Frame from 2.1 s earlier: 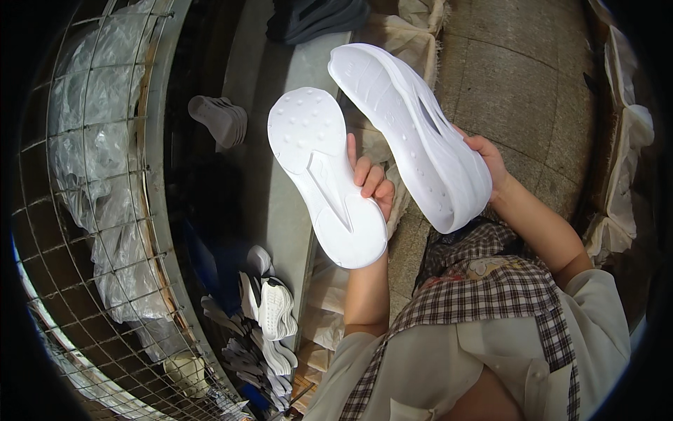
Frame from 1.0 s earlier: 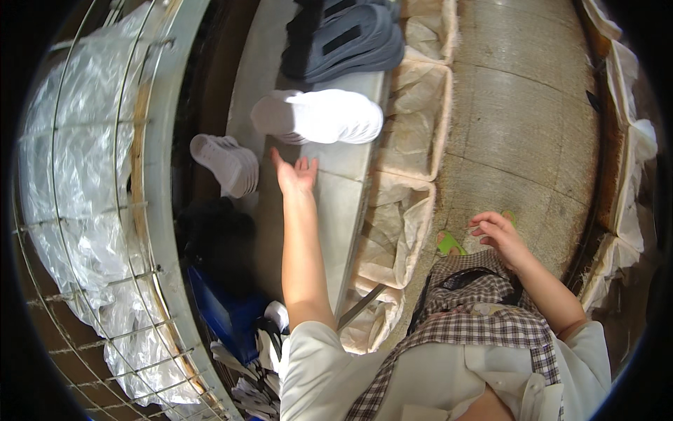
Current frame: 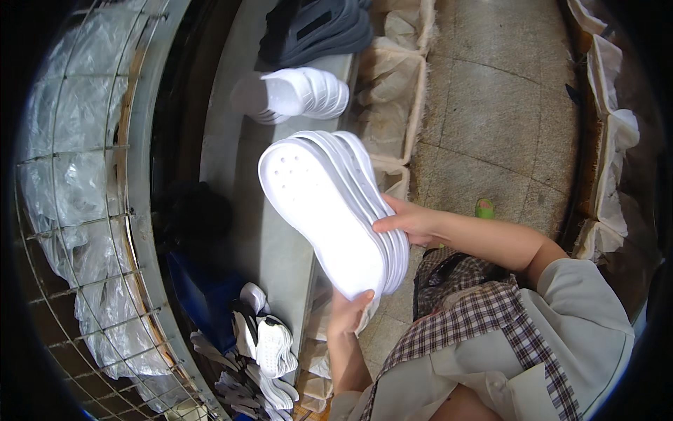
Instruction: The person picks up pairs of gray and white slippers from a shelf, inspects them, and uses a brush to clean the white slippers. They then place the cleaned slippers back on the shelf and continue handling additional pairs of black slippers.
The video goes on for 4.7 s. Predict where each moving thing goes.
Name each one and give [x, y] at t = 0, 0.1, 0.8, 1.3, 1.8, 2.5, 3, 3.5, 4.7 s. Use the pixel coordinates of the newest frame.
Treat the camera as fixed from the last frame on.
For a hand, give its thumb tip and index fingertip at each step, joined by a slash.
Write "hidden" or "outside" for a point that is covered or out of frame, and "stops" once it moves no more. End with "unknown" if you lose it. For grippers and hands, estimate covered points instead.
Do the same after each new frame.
stack of white slipper soles: [334, 214] [356, 199] [443, 175] [452, 198] [462, 202] [452, 200] [474, 226] [467, 236] [371, 260]
left hand: [374, 292]/[350, 260] [382, 276]/[348, 241] [403, 214]/[383, 182] [382, 209]/[361, 182] [378, 188]/[393, 154] [387, 187]/[392, 156] unknown
right hand: [373, 226]/[357, 201] [396, 226]/[378, 189] unknown

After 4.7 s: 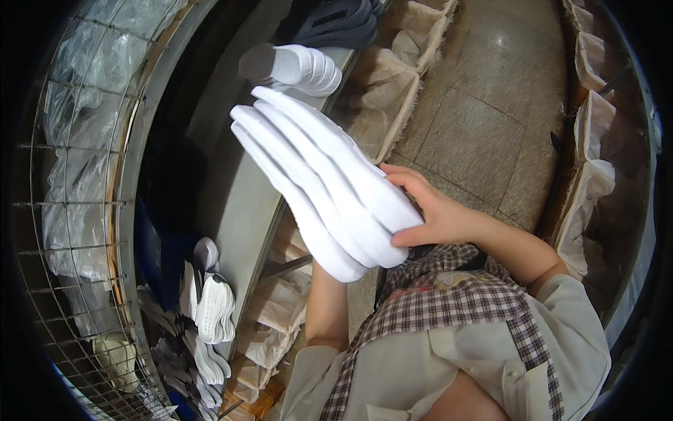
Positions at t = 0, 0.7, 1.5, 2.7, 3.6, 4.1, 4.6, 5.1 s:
stack of white slipper soles: [328, 184] [248, 240] [366, 139] [594, 66] [608, 44] [605, 31] [608, 38] [610, 41]
left hand: [324, 189]/[334, 170] [251, 247]/[263, 216] [355, 167]/[342, 139] [587, 56]/[591, 69] [605, 40]/[610, 54] unknown
right hand: [396, 235]/[382, 183] [318, 155]/[304, 154] [386, 193]/[384, 144] [607, 80]/[601, 86] [618, 52]/[616, 60] unknown

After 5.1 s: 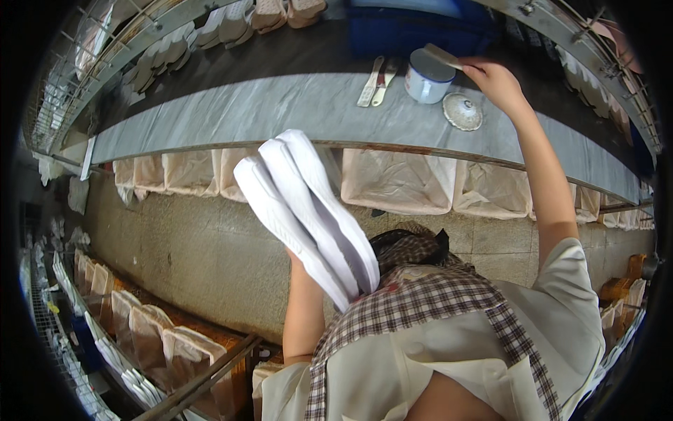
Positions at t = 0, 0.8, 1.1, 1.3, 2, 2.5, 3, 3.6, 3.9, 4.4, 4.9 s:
stack of white slipper soles: [308, 218] [315, 225] [320, 225] [319, 225] [316, 227] [324, 235] [315, 234] [324, 227] [329, 221] [335, 232] [340, 242]
white cleaning brush: [447, 58] [362, 215] [362, 199] [364, 216] [360, 159] [357, 222] [360, 229] [360, 218] [436, 52] [440, 68] [339, 218]
left hand: [287, 204]/[297, 188] [302, 224]/[315, 208] [306, 221]/[322, 207] unknown
right hand: [459, 77]/[456, 69] [386, 208]/[370, 194] [390, 207]/[378, 192] [391, 212]/[377, 200] [388, 194]/[374, 182] [384, 225]/[369, 213] [382, 227]/[368, 213] [386, 220]/[370, 209] [455, 75]/[454, 69] [459, 73]/[459, 67] [372, 226]/[361, 212]

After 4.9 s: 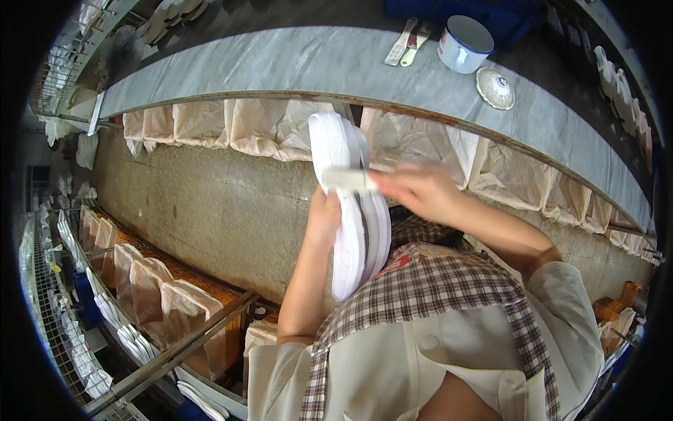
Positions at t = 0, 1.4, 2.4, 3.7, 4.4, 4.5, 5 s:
stack of white slipper soles: [350, 205] [337, 215] [333, 213] [329, 207] [335, 209] [323, 203] [326, 203]
white cleaning brush: [353, 180] [340, 152] [358, 213] [346, 220] [332, 134] [351, 98] [350, 205]
left hand: [331, 180]/[344, 178] [322, 197]/[332, 192] [318, 196]/[325, 188] [316, 194]/[320, 186] [320, 194]/[328, 186] [313, 189]/[322, 180] [310, 187]/[316, 181]
right hand: [389, 193]/[378, 177] [370, 204]/[357, 192] [380, 217]/[367, 206] [369, 210]/[351, 198] [372, 148]/[360, 136] [378, 138]/[367, 124] [383, 211]/[370, 196]

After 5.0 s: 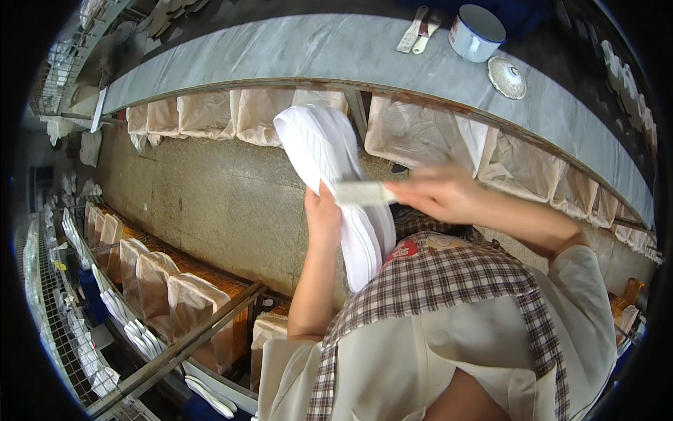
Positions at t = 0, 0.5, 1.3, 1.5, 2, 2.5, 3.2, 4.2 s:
stack of white slipper soles: [339, 192] [341, 193] [339, 167] [324, 171] [340, 170] [342, 176] [336, 179] [335, 180]
white cleaning brush: [366, 193] [377, 206] [435, 10] [497, 24] [486, 18] [366, 166] [356, 152] [366, 109]
left hand: [322, 175]/[328, 169] [327, 179]/[329, 172] [335, 162]/[338, 151] [326, 157]/[333, 146] [328, 151]/[339, 141] [323, 164]/[331, 154] [326, 173]/[326, 160] [327, 165]/[338, 153]
right hand: [400, 198]/[386, 183] [403, 207]/[387, 192] [465, 46]/[461, 37] [512, 34]/[512, 30] [504, 42]/[501, 31] [391, 166]/[379, 152] [400, 162]/[383, 149] [413, 149]/[400, 139]

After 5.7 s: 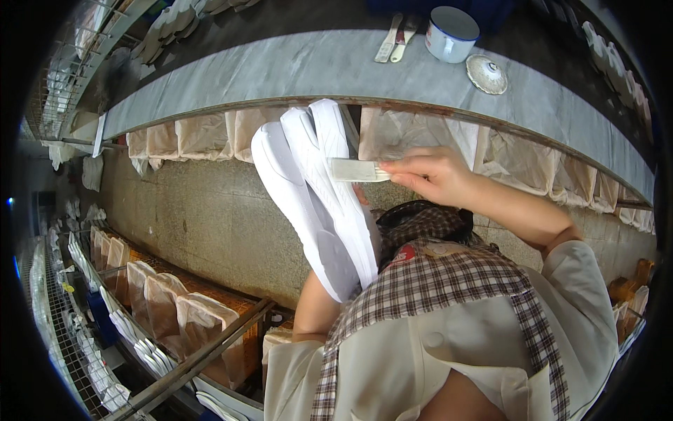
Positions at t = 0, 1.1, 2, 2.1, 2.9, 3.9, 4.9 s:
stack of white slipper soles: [320, 197] [333, 199] [325, 190] [326, 190] [292, 191] [284, 204] [284, 202]
white cleaning brush: [361, 171] [334, 186] [332, 212] [334, 207] [368, 43] [289, 203] [291, 164]
left hand: [321, 185]/[333, 172] [306, 175]/[321, 177] [296, 172]/[316, 172] [296, 172]/[317, 174] [278, 177]/[291, 162] [255, 185]/[271, 167] [250, 172]/[268, 154]
right hand: [400, 197]/[387, 184] [369, 184]/[351, 172] [365, 189]/[348, 181] [366, 189]/[348, 181] [392, 60]/[386, 55] [318, 194]/[302, 185] [324, 163]/[310, 152]

